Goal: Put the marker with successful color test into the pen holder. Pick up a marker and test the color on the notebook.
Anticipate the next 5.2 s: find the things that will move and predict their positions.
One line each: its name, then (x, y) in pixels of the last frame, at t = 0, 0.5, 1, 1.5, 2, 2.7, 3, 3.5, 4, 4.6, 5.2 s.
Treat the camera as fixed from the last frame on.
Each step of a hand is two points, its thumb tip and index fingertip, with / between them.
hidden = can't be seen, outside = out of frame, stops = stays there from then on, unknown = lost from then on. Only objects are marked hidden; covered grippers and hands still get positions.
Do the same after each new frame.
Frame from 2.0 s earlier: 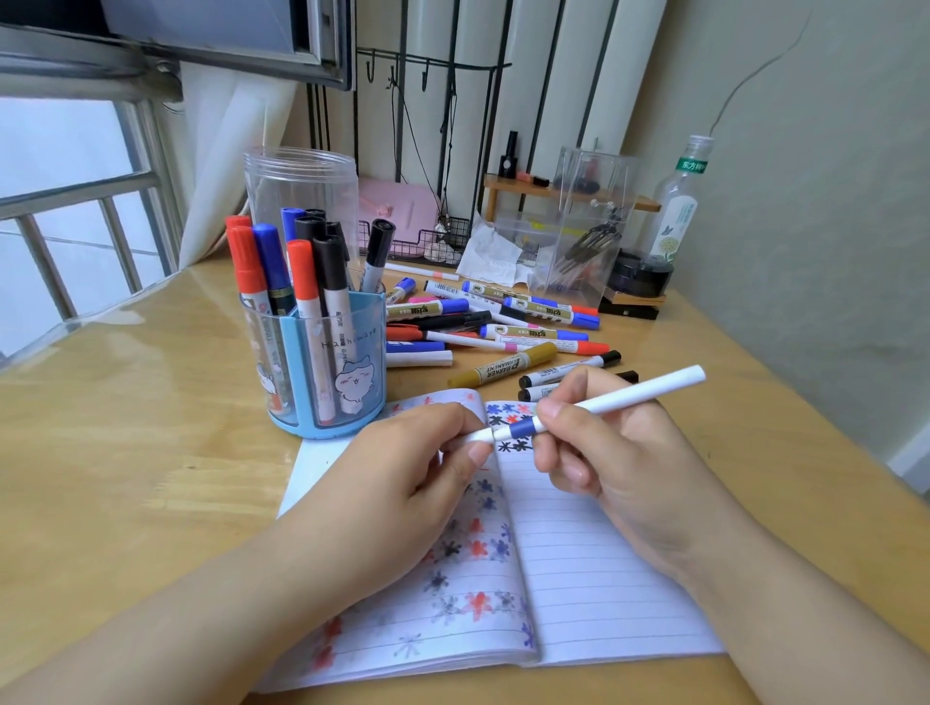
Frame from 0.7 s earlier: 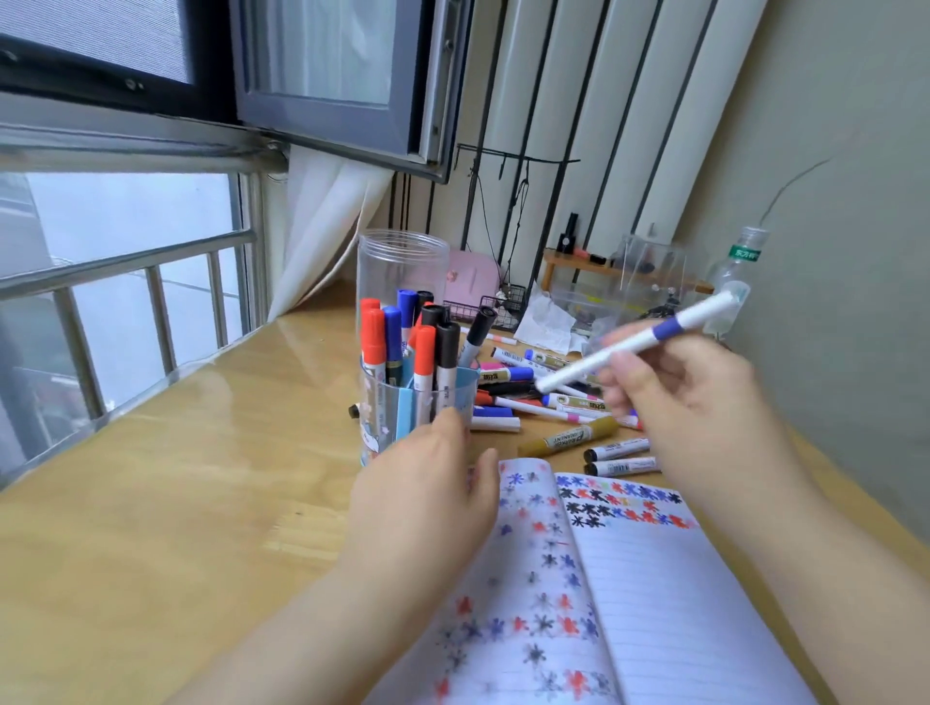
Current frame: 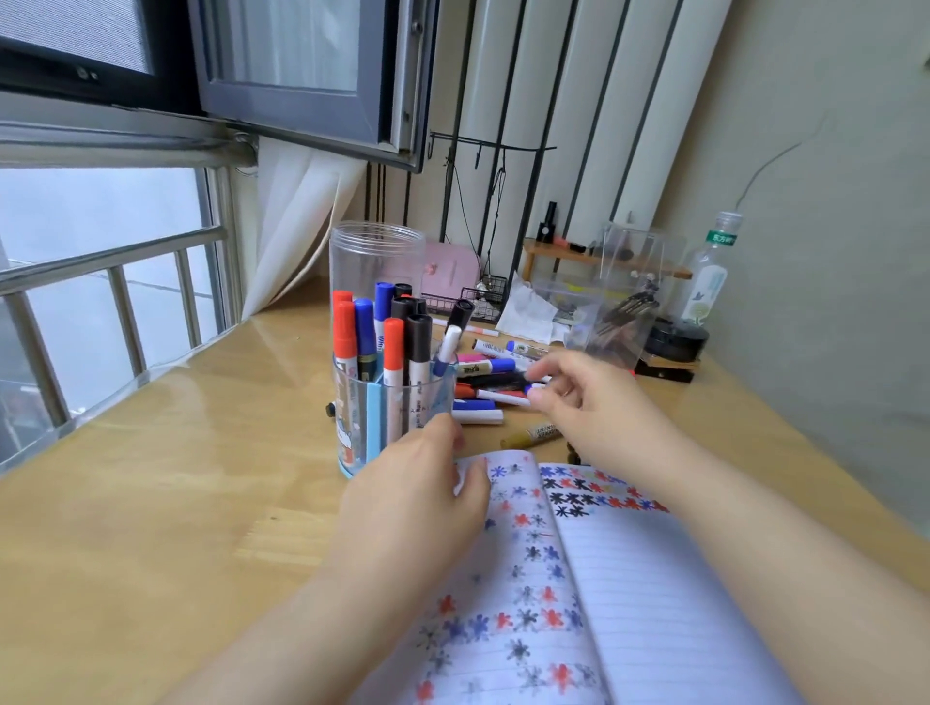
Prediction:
gold paint marker: (538, 435) (523, 437) (617, 456) (606, 535) (634, 580) (662, 591) (732, 548) (749, 512) (728, 476) (697, 482) (697, 485)
left hand: (481, 438)/(467, 429) (501, 455)/(490, 448) (555, 492)/(538, 442) (577, 566)/(544, 555) (595, 590)/(573, 601) (624, 593)/(577, 589) (568, 517)/(518, 517) (579, 576)/(560, 544) (599, 602)/(589, 568) stops
right hand: (525, 385)/(516, 377) (547, 430)/(535, 442) (644, 448)/(659, 443) (594, 550)/(573, 520) (604, 578)/(555, 533) (603, 580)/(601, 597) (690, 546)/(682, 574) (718, 463)/(687, 442) (657, 461)/(670, 496) (627, 468)/(662, 492) (631, 479)/(672, 498)

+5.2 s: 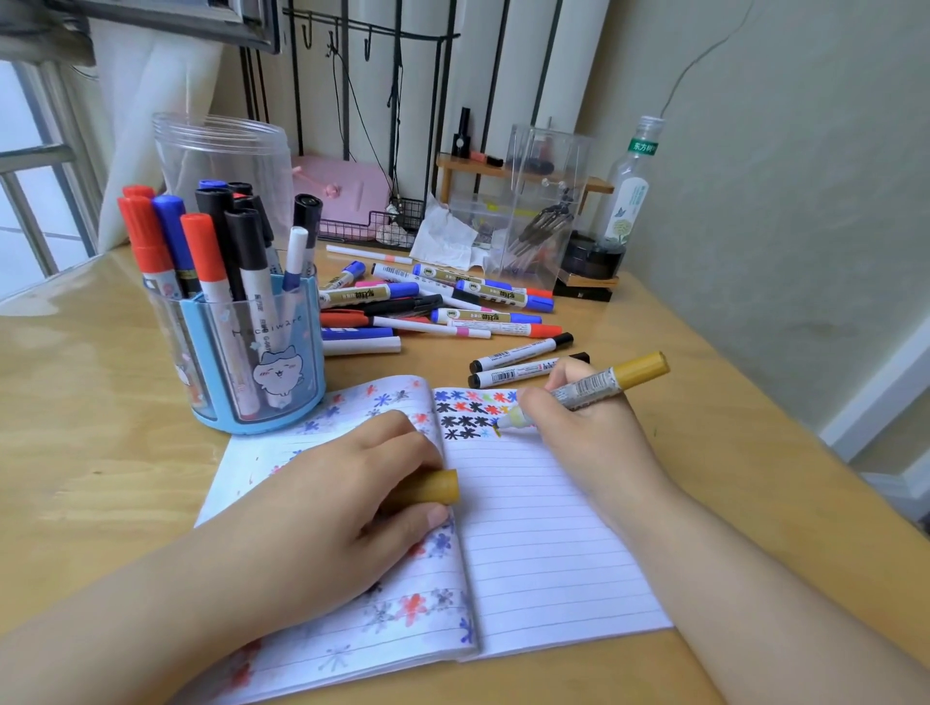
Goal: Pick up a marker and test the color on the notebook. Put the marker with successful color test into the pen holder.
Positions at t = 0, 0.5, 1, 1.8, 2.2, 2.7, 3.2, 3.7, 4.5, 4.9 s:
gold paint marker: (584, 391) (575, 392) (602, 380) (555, 387) (515, 410) (468, 367) (449, 323) (355, 183) (281, 260) (281, 260)
blue and clear pen holder: (244, 355) (244, 355) (244, 355) (244, 355) (244, 355) (244, 355) (244, 355) (252, 333) (240, 351) (240, 351)
left hand: (450, 519)/(454, 481) (449, 521)/(454, 483) (448, 507)/(453, 476) (440, 455)/(436, 449) (452, 462)/(444, 465) (426, 417)/(420, 418) (332, 333)/(357, 358) (262, 336)/(200, 290) (337, 367)/(333, 330) (348, 375)/(335, 370)
right hand: (523, 392)/(559, 406) (516, 397)/(551, 412) (530, 367)/(563, 389) (510, 377)/(529, 402) (473, 390)/(511, 421) (451, 389)/(446, 406) (432, 368)/(440, 361) (344, 187)/(336, 198) (406, 320)/(408, 308) (381, 333)/(374, 333)

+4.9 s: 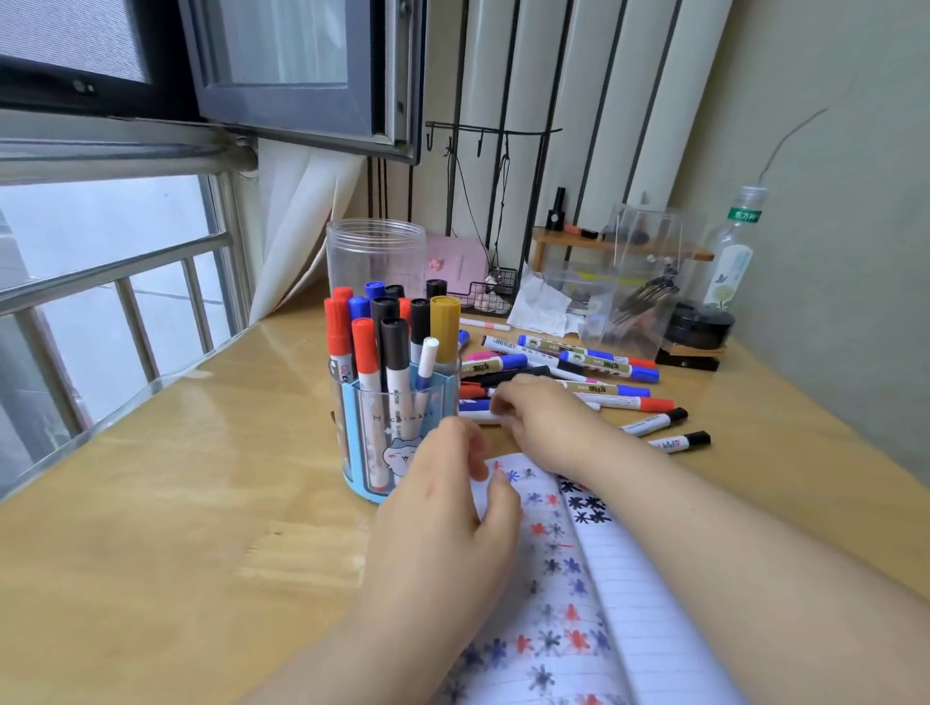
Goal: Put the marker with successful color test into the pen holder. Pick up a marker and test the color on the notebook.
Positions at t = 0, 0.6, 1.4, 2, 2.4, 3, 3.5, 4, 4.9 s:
all-white marker: (481, 419) (610, 403) (667, 574) (690, 563) (718, 527) (775, 490) (748, 488) (743, 492) (741, 496)
left hand: (507, 466)/(498, 462) (520, 476)/(513, 475) (629, 593)/(582, 591) (618, 549)/(563, 573) (600, 535)/(570, 542) (624, 586)/(583, 606) (626, 613)/(582, 596) stops
right hand: (500, 408)/(491, 407) (618, 382)/(623, 375) (623, 572)/(602, 564) (666, 568)/(613, 510) (710, 527)/(700, 423) (665, 478)/(678, 489) (653, 485)/(686, 509) (652, 495)/(686, 515) (645, 498)/(675, 516)

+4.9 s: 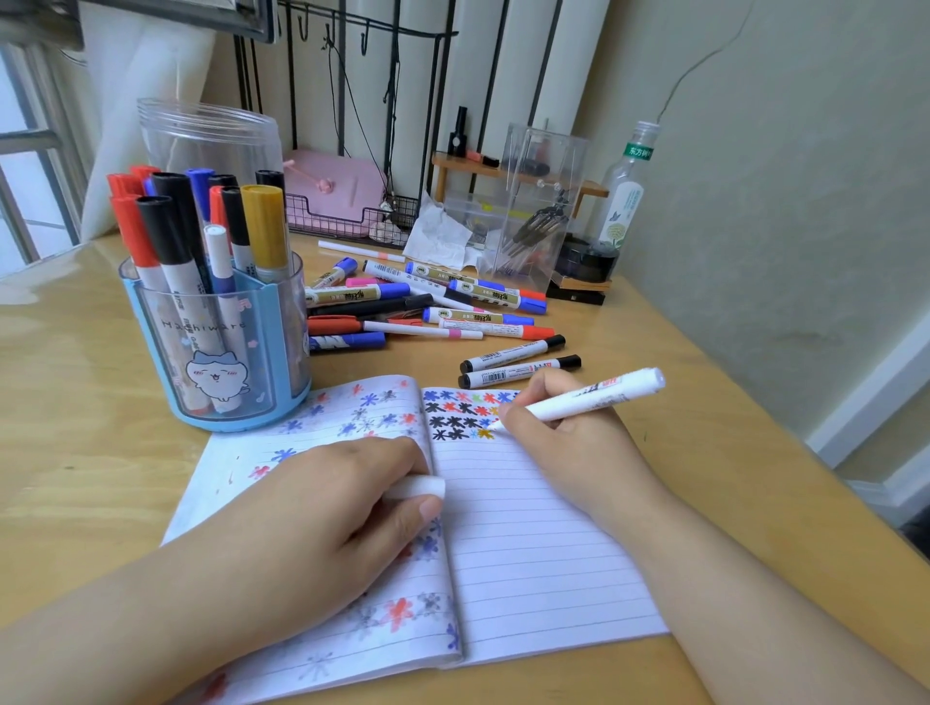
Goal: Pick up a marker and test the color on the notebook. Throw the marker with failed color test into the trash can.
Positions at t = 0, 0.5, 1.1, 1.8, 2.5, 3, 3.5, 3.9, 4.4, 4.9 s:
all-white marker: (581, 400) (603, 396) (547, 420) (491, 401) hidden outside hidden hidden hidden hidden
white marker with black cap: (519, 372) (519, 372) (519, 372) (519, 372) (519, 372) (519, 372) (519, 372) (519, 372) (507, 372) (538, 314)
left hand: (435, 507)/(410, 503) (417, 431)/(407, 455) (442, 466)/(419, 496) (408, 434)/(413, 436) unknown
right hand: (502, 410)/(526, 425) (514, 388)/(518, 402) (475, 419)/(528, 449) (536, 374)/(533, 394) unknown

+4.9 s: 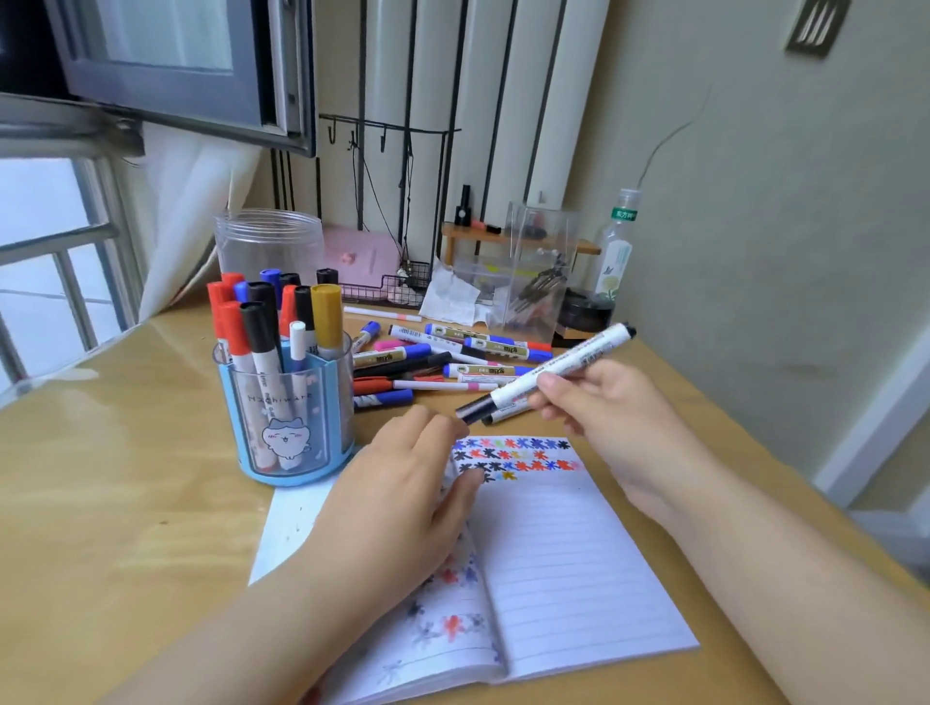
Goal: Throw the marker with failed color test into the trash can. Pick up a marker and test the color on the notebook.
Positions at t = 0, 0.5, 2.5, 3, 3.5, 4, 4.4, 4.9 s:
white marker with black cap: (548, 374) (537, 444) (564, 478) (610, 477) (620, 425) (596, 435) stops
left hand: (481, 468)/(468, 445) (485, 461)/(459, 479) (489, 458)/(447, 493) (483, 484)/(454, 499) (493, 495)/(470, 489) (493, 496)/(470, 492) (493, 508)/(474, 498) (490, 512)/(474, 500)
right hand: (537, 375)/(532, 383) (530, 441)/(523, 473) (521, 458)/(499, 477) (579, 422)/(586, 395) (555, 438)/(555, 448) (534, 443)/(558, 464) (539, 449)/(564, 467) (539, 451)/(561, 468)

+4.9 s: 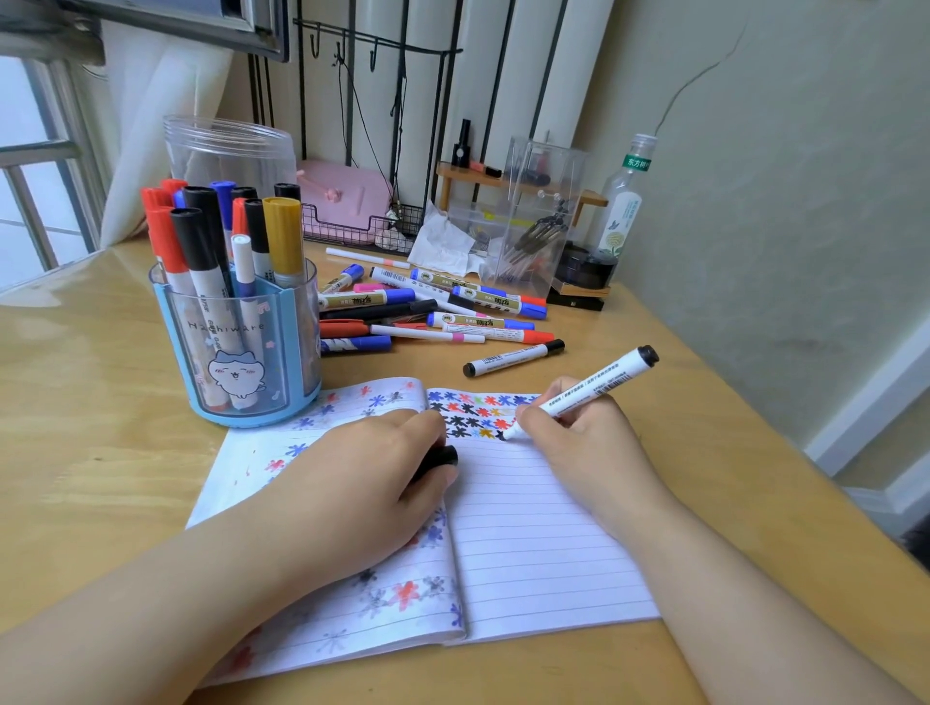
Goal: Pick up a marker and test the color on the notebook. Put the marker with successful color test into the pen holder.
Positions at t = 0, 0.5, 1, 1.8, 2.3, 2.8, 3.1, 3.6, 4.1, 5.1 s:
white marker with black cap: (584, 391) (597, 389) (606, 388) (586, 408) (488, 381) (542, 353) (430, 191) (388, 177) (295, 227) (295, 233)
blue and clear pen holder: (240, 346) (240, 346) (240, 346) (240, 346) (240, 346) (240, 346) (232, 327) (246, 313) (245, 344) (236, 341)
left hand: (458, 464)/(445, 451) (459, 452)/(445, 447) (454, 426)/(451, 425) (498, 448)/(486, 457) (445, 393)/(431, 417) (417, 359)/(385, 368) (305, 320)/(274, 324) (256, 296)/(203, 324) (217, 331)/(177, 329) (409, 371)/(398, 366)
right hand: (521, 405)/(544, 423) (529, 398)/(544, 415) (552, 382)/(551, 397) (522, 394)/(555, 433) (486, 413)/(507, 417) (495, 360)/(508, 376) (402, 188)/(384, 204) (367, 160)/(353, 182) (264, 234)/(276, 255) (476, 358)/(471, 346)

